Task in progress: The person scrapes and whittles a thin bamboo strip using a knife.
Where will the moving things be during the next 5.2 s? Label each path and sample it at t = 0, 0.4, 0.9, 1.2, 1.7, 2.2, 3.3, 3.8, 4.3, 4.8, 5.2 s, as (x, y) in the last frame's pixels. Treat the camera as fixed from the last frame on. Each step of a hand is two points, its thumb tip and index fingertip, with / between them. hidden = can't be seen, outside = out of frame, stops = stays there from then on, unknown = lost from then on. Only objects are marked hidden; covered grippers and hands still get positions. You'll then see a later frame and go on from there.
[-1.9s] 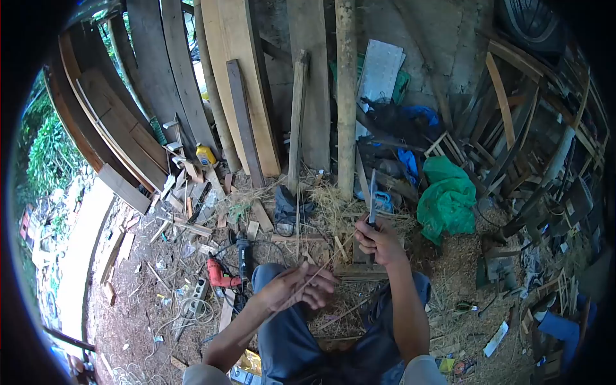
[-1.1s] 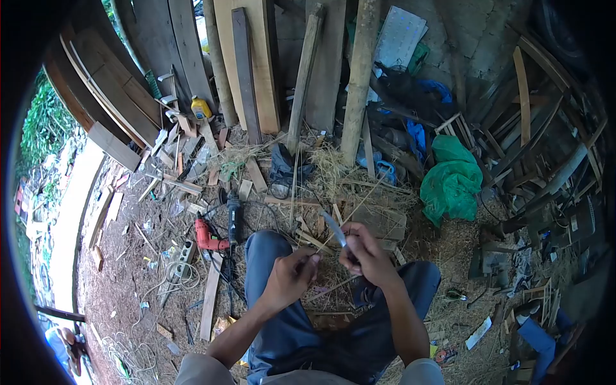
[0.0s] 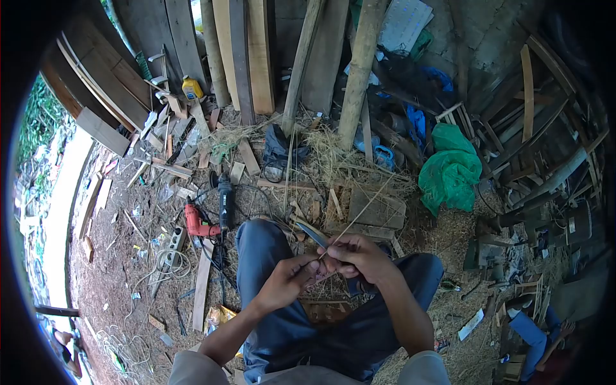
knife with black handle: (324, 243) (330, 246) (373, 222) (395, 204) (346, 231) (396, 207) (361, 234) (393, 221) (371, 213) (409, 200) (374, 220)
thin bamboo strip: (354, 220) (358, 224) (357, 232) (345, 222) (363, 219) (364, 237) (370, 227) (350, 225) (361, 223) (321, 244) (306, 263)
left hand: (316, 264)/(322, 270) (320, 267)/(326, 274) (316, 271)/(318, 279) (312, 264)/(315, 266) (326, 263)/(328, 260) (321, 273)/(322, 275) (330, 273)/(331, 276) (319, 258)/(323, 266) (325, 263)/(328, 265) (312, 259)/(318, 255) (322, 243)/(330, 245)
right hand: (331, 248)/(320, 248) (335, 249)/(334, 249) (375, 220)/(371, 223) (395, 212)/(388, 206) (351, 233)/(344, 238) (394, 214)/(390, 218) (367, 237)/(363, 240) (397, 209)/(384, 220) (377, 215)/(362, 218) (412, 199)/(404, 197) (373, 212)/(365, 214)

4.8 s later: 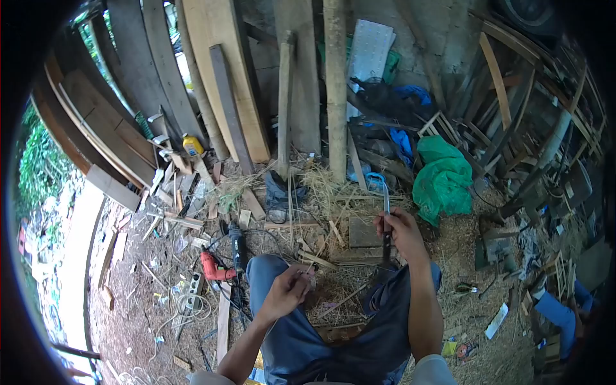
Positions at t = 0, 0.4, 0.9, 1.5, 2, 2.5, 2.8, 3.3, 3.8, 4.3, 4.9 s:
knife with black handle: (387, 214) (355, 236) (330, 253) (351, 241) (374, 222) (391, 218) (355, 238) (343, 241) (339, 209) (335, 216) (353, 194)
thin bamboo strip: (314, 263) (303, 280) (331, 248) (340, 252) (349, 256) (339, 264) (313, 257) (313, 269) (295, 247) (332, 225) (336, 227)
left hand: (308, 276)/(313, 273) (313, 261)/(321, 263) (322, 269)/(326, 265) (330, 270)/(334, 270) (331, 279)/(334, 275) (321, 287)/(323, 283) (302, 277)/(306, 276) (302, 286)/(310, 287) (282, 270)/(294, 276) (317, 247)/(324, 253) (322, 246)/(327, 251)
right hand: (389, 212)/(383, 212) (353, 229)/(347, 232) (332, 253)/(328, 255) (348, 240)/(344, 243) (374, 222)/(369, 229) (387, 205)/(382, 211) (351, 229)/(343, 231) (340, 225)/(332, 234) (330, 199)/(328, 207) (341, 212)/(337, 220) (353, 194)/(350, 203)

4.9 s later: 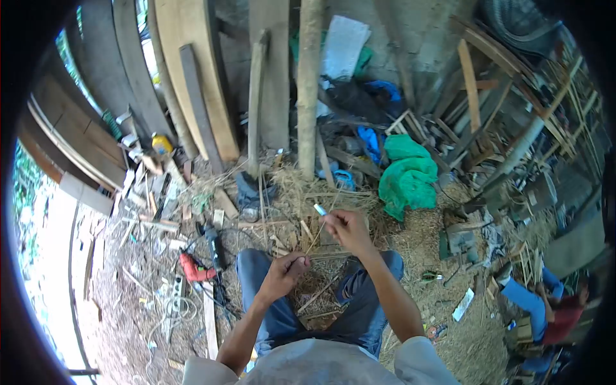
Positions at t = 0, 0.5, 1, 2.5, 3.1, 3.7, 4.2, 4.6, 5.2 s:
knife with black handle: (326, 216) (362, 206) (325, 232) (323, 236) (326, 234) (343, 230) (346, 219) (371, 204) (323, 226)
thin bamboo strip: (313, 244) (305, 241) (301, 256) (302, 257) (310, 256) (322, 253) (315, 253) (310, 259) (310, 247)
left hand: (302, 261)/(306, 265) (292, 261)/(295, 263) (293, 272)/(294, 270) (300, 262)/(299, 258) (310, 262)/(308, 259) (319, 262)/(318, 257) (310, 261)/(310, 258) (303, 268)/(302, 265) (303, 257)/(305, 258)
right hand: (327, 216)/(324, 223) (365, 200)/(355, 204) (326, 232)/(316, 231) (324, 236)/(316, 237) (329, 236)/(320, 236) (344, 226)/(336, 230) (347, 217)/(338, 219) (366, 194)/(357, 197) (326, 227)/(317, 226)

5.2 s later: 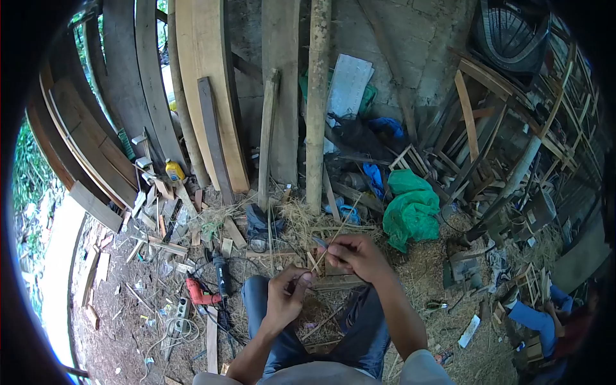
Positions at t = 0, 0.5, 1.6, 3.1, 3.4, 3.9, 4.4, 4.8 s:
knife with black handle: (327, 247) (337, 241) (333, 249) (389, 224) (363, 233) (340, 253) (347, 249) (354, 238)
thin bamboo strip: (315, 268) (321, 265) (319, 269) (315, 270) (310, 269) (320, 271) (325, 277) (325, 272)
left hand: (308, 276)/(310, 278) (317, 273)/(318, 272) (315, 275)/(317, 272) (308, 279)/(307, 276) (308, 273)/(308, 273) (317, 278)/(316, 276) (320, 282)/(321, 280) (320, 277)/(320, 276)
right hand: (330, 249)/(321, 248) (340, 239)/(336, 242) (335, 249)/(328, 252) (388, 210)/(382, 216) (364, 228)/(356, 238) (340, 255)/(332, 256) (351, 249)/(348, 254) (352, 237)/(348, 241)

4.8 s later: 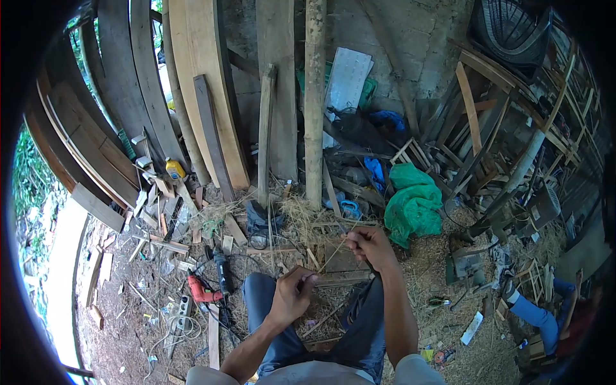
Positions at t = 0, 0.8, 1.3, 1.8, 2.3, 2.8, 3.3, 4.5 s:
knife with black handle: (350, 237) (363, 224) (345, 236) (374, 229) (347, 231) (359, 229) (352, 230) (347, 237)
thin bamboo strip: (320, 271) (300, 273) (307, 269) (300, 275) (311, 270) (304, 274) (318, 275) (312, 271)
left hand: (314, 277)/(314, 276) (297, 279)/(295, 279) (302, 278)/(303, 274) (293, 281)/(292, 280) (306, 278)/(307, 275) (298, 280)/(297, 280) (313, 281)/(312, 278) (308, 277)/(308, 277)
right hand: (349, 235)/(344, 240) (362, 218)/(356, 224) (343, 229)/(335, 234) (372, 219)/(364, 220) (345, 227)/(337, 232) (360, 223)/(350, 222) (353, 226)/(346, 233) (344, 222)/(340, 231)

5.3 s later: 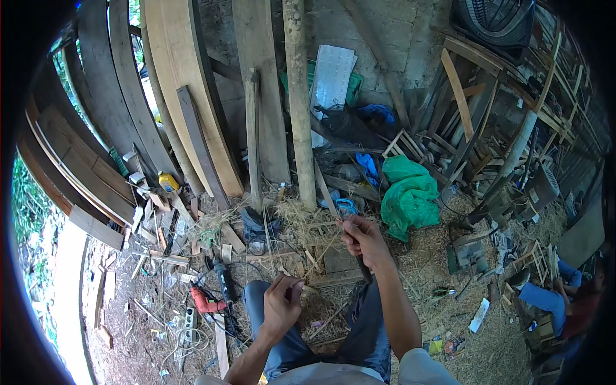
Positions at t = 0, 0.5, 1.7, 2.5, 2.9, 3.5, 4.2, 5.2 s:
knife with black handle: (347, 228) (348, 222) (355, 217) (338, 237) (348, 242) (347, 219) (313, 268) (330, 245)
thin bamboo strip: (305, 278) (310, 278) (292, 278) (292, 252) (312, 251) (295, 273) (318, 248) (340, 223)
left hand: (299, 284)/(299, 284) (306, 283)/(305, 284) (289, 285)/(290, 286) (293, 255)/(294, 253) (304, 260)/(305, 250) (282, 279)/(293, 286) (300, 278)/(307, 281) (302, 282)/(309, 288)
right hand: (347, 222)/(339, 224) (347, 213)/(342, 221) (349, 219)/(350, 217) (331, 232)/(322, 224) (329, 243)/(327, 240) (342, 229)/(337, 220) (318, 267)/(312, 268) (334, 249)/(328, 249)

